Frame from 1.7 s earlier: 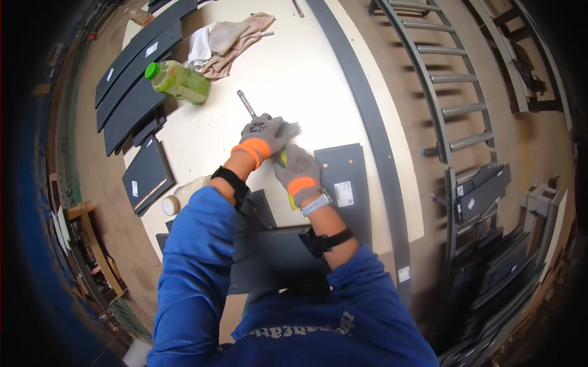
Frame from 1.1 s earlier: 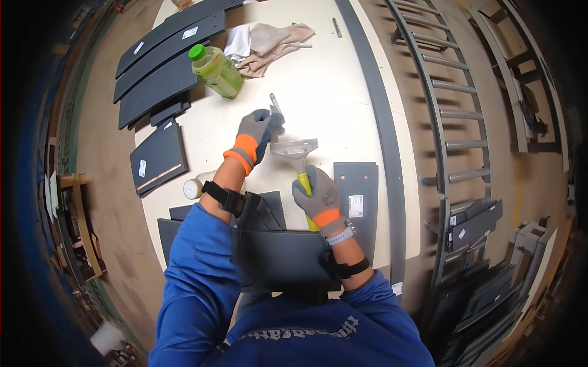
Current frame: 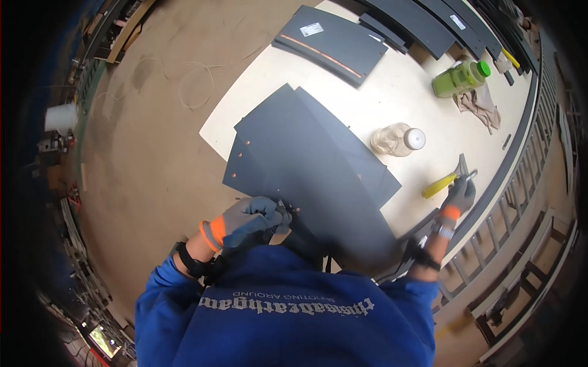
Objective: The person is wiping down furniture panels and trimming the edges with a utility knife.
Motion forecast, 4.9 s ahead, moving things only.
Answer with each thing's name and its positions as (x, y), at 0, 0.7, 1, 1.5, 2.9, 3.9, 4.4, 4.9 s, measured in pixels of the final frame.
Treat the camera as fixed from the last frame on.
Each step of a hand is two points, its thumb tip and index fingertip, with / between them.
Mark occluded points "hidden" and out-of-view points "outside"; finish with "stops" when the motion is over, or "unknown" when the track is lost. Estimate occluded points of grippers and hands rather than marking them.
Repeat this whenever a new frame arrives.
utility knife: (468, 178) (209, 237) (238, 277) (252, 277) (217, 249) (209, 251) (181, 254) (172, 253)
loose snap-off blade: (283, 218) (210, 239) (231, 249) (270, 265) (243, 247) (236, 249) hidden hidden
left hand: (276, 218)/(283, 223) (213, 233)/(224, 240) (237, 267)/(248, 264) unknown
right hand: (461, 176)/(460, 175) (212, 250)/(218, 234) (227, 276)/(237, 257) (251, 262)/(259, 252) (223, 237)/(242, 229) (215, 241)/(238, 232) (182, 243)/(206, 228) (187, 254)/(205, 232)

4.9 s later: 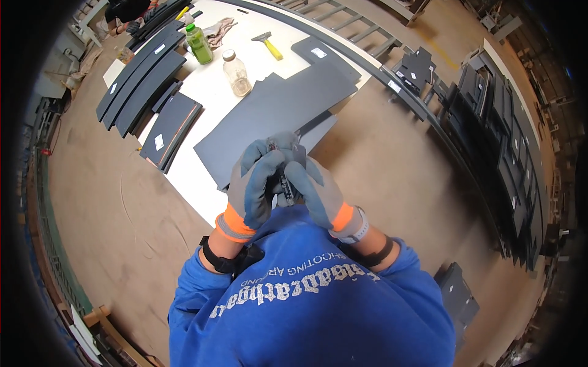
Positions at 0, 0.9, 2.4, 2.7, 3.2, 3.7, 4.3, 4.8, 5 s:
utility knife: (281, 172) (321, 139) (260, 141) (255, 133) (263, 136) stops
left hand: (275, 161)/(285, 148) (346, 140)/(332, 123) (270, 138)/(270, 142) (265, 130)/(267, 141) (274, 137)/(266, 141) stops
right hand: (290, 168)/(276, 162) (344, 160)/(334, 163) (319, 145)/(313, 144) (309, 142)/(304, 144) (307, 142)/(301, 146) stops

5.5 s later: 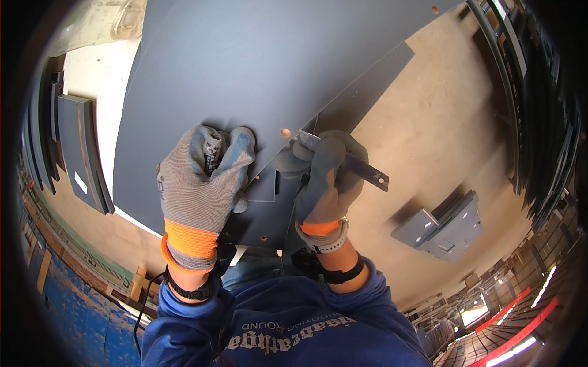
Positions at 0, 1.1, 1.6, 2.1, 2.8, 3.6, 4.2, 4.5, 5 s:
loose snap-off blade: (344, 161) (346, 153) (344, 149) (343, 164) (349, 143) (347, 143) (342, 143) (341, 140) (345, 150)
right hand: (332, 150)/(328, 137) (345, 135)/(324, 139) (337, 135)/(318, 140) (327, 148)/(328, 137) (346, 130)/(321, 138) (338, 132)/(319, 140) (336, 131)/(315, 134) (334, 129)/(314, 134) (342, 134)/(318, 138)

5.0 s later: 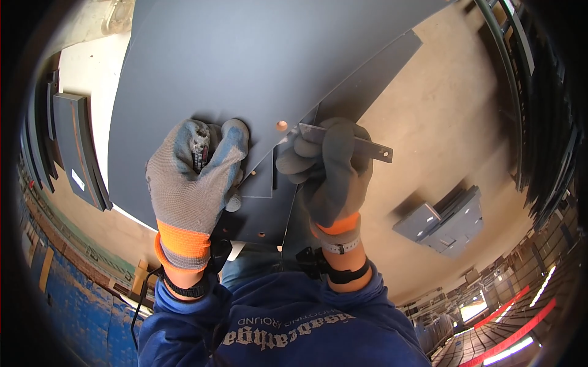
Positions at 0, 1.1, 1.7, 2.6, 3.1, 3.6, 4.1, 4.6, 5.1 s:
loose snap-off blade: (345, 143) (341, 146) (340, 148) (343, 142) (338, 145) (361, 145) (363, 156) (363, 144) (352, 131)
right hand: (342, 127)/(317, 131) (336, 129)/(317, 130) (338, 131)/(314, 133) (345, 125)/(315, 131) (334, 129)/(310, 133) (356, 128)/(330, 121) (330, 146)/(342, 121) (353, 132)/(332, 124) (354, 118)/(322, 120)

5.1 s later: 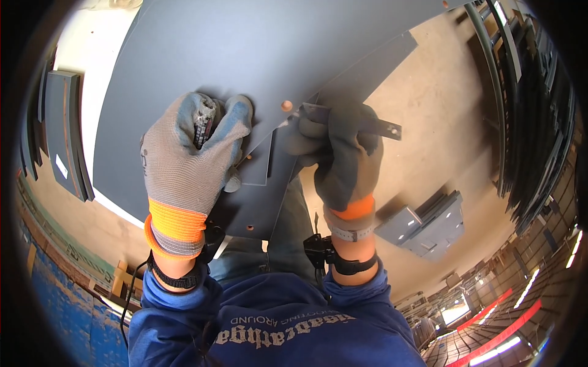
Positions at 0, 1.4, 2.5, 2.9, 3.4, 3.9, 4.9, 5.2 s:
loose snap-off blade: (353, 121) (343, 124) (345, 131) (347, 134) (345, 136) (353, 136) (417, 155) (451, 132)
right hand: (356, 107)/(323, 109) (342, 110)/(307, 117) (344, 111)/(312, 118) (346, 113)/(314, 121) (348, 116)/(314, 117) (360, 121)/(320, 118) (418, 139)/(393, 126) (457, 114)/(430, 106)

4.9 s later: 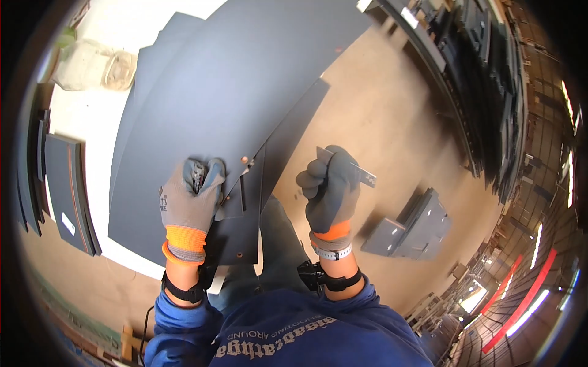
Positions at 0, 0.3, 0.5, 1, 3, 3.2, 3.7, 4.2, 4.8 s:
utility knife: (197, 176) (194, 175) (188, 177) (152, 114) (208, 81) (213, 86) (165, 251) (155, 229) (163, 260)
loose snap-off blade: (346, 167) (365, 142) (374, 119) (392, 62) (443, 78) (433, 89) (278, 230) (301, 190) (302, 115)
long dark grey panel: (230, 96) (230, 96) (230, 96) (230, 96) (230, 96) (230, 96) (230, 96) (230, 92) (242, 115)
left hand: (217, 162)/(203, 182) (214, 164)/(208, 175) (206, 165)/(205, 177) (167, 109)/(158, 105) (218, 93)/(199, 91) (222, 95)/(209, 97) (164, 245)/(166, 241) (159, 216)/(170, 218) (166, 250)/(176, 238)
right hand: (343, 155)/(324, 151) (365, 127)/(343, 129) (371, 108)/(354, 115) (381, 53)/(369, 55) (437, 64)/(413, 57) (430, 82)/(400, 78) (267, 237)/(250, 241) (279, 201)/(257, 199) (296, 104)/(287, 113)

